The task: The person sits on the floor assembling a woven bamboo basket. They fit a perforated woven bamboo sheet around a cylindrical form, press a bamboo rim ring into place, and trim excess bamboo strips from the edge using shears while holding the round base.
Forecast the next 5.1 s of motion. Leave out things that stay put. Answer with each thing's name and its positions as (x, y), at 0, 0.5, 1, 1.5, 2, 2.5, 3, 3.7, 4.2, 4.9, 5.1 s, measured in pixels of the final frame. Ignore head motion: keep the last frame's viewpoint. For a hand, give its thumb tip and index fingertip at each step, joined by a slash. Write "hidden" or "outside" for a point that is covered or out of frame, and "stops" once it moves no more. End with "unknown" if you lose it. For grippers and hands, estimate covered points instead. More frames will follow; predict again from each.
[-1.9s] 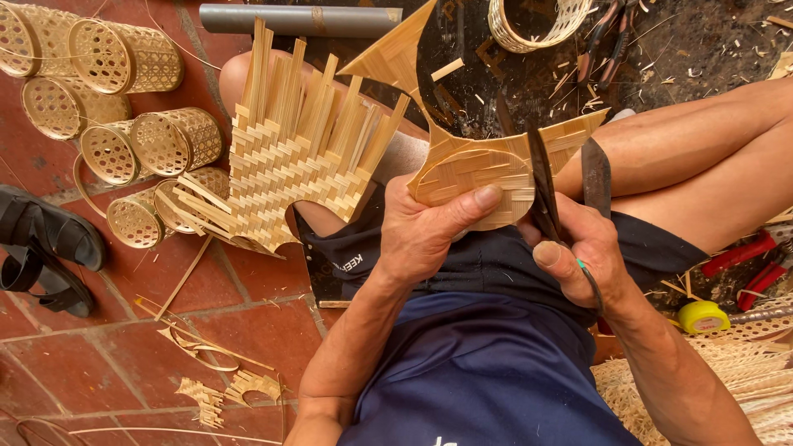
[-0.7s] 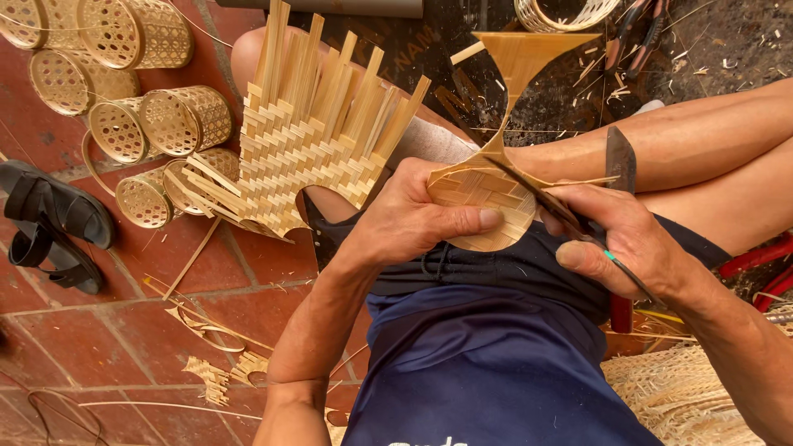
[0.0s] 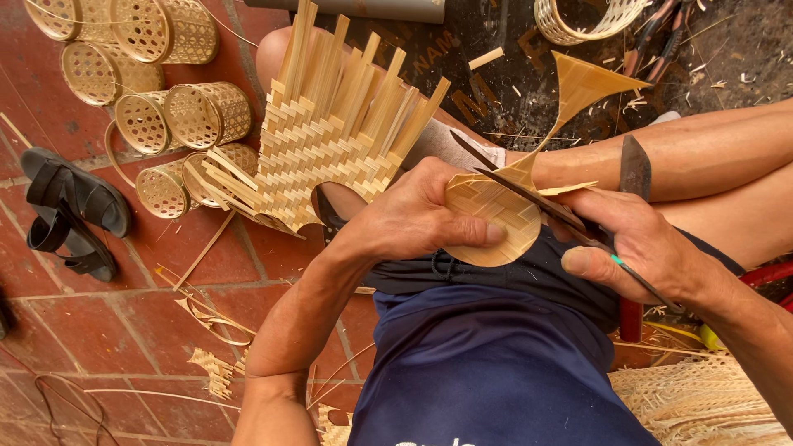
large black scissors: (570, 219) (553, 222) (557, 219) (602, 124) (637, 153) (504, 203) (516, 189) (524, 192) (518, 194) (531, 203) (534, 202)
round woven bamboo template disc: (491, 219) (478, 233) (458, 221) (485, 187) (485, 127) (393, 112) (434, 149) (448, 171) (443, 184) (450, 198) (451, 202)
woven bamboo base disc: (493, 211) (482, 226) (465, 213) (488, 177) (491, 122) (413, 107) (452, 145) (464, 169) (455, 183) (458, 198) (459, 202)
pointed bamboo offcut: (585, 87) (592, 128) (550, 98) (575, 53) (675, 60) (571, 36) (614, 121) (637, 177) (617, 182) (566, 172) (567, 170)
left hand: (496, 236)/(511, 215) (483, 253)/(485, 236) (460, 236)/(484, 204) (492, 206)/(509, 177) (493, 145)/(491, 117) (403, 111)/(395, 90) (449, 155)/(459, 137) (464, 179)/(466, 153) (457, 195)/(463, 166) (465, 212)/(471, 181) (466, 215)/(476, 184)
right hand: (562, 260)/(546, 205) (555, 264)/(535, 214) (568, 259)/(555, 206) (533, 200)/(554, 159) (518, 156)/(565, 138) (521, 253)/(487, 190) (536, 236)/(483, 189) (516, 243)/(495, 196) (522, 246)/(500, 201) (524, 245)/(510, 194) (528, 245)/(515, 185)

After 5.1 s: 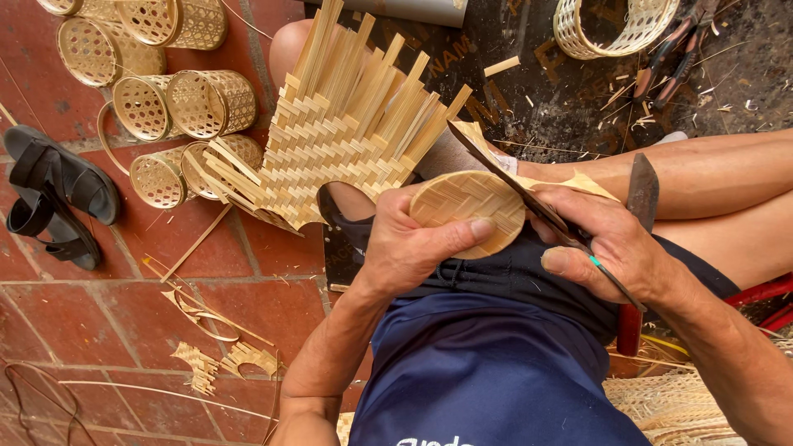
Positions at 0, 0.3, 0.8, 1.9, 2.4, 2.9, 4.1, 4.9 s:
large black scissors: (548, 217) (551, 213) (557, 212) (723, 144) (620, 162) (411, 77) (330, 146) (331, 148)
round woven bamboo template disc: (467, 213) (468, 216) (471, 219) (619, 129) (569, 105) (363, 151) (340, 192) (346, 194)
woven bamboo base disc: (467, 211) (469, 214) (472, 217) outside outside outside hidden hidden
large woven bamboo sheet: (341, 134) (341, 134) (341, 134) (341, 134) (341, 134) (289, 142) (361, 138) (375, 129)
pointed bamboo offcut: (576, 186) (666, 85) stops
left hand: (483, 228)/(493, 197) (483, 230)/(492, 199) (484, 232)/(495, 198) outside (266, 216)/(277, 219) (283, 199)/(308, 179) (331, 217)/(347, 203) (348, 201)/(348, 182)
right hand: (540, 260)/(528, 199) (547, 254)/(532, 209) (549, 254)/(535, 196) (651, 154)/(672, 121) (593, 121)/(593, 92) (393, 138)/(387, 103) (350, 175)/(331, 148) (354, 168)/(334, 147)

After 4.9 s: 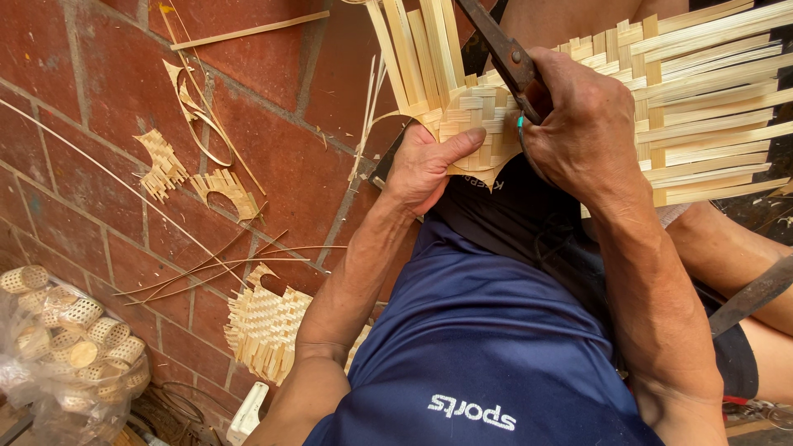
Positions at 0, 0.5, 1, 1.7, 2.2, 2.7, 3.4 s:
large black scissors: (518, 68) (520, 76) (594, 98) (630, 214) (630, 211) (636, 208) (628, 222)
round woven bamboo template disc: (483, 126) (482, 130) (482, 130) (593, 131) (590, 149) (587, 161) (573, 176)
large woven bamboo sheet: (619, 97) (622, 104) (595, 92) outside outside outside (771, 210)
left hand: (476, 134)/(485, 112) (475, 130)/(484, 112) (479, 135)/(486, 110) (579, 142)/(583, 97) (588, 160)/(599, 134) (585, 170)/(599, 139) (570, 182)/(587, 151)
right hand: (519, 107)/(527, 72) (526, 112)/(527, 74) (562, 151)/(595, 82) (606, 271)/(617, 160) (619, 275)/(577, 201) (616, 274)/(565, 238) (654, 303)/(561, 232)

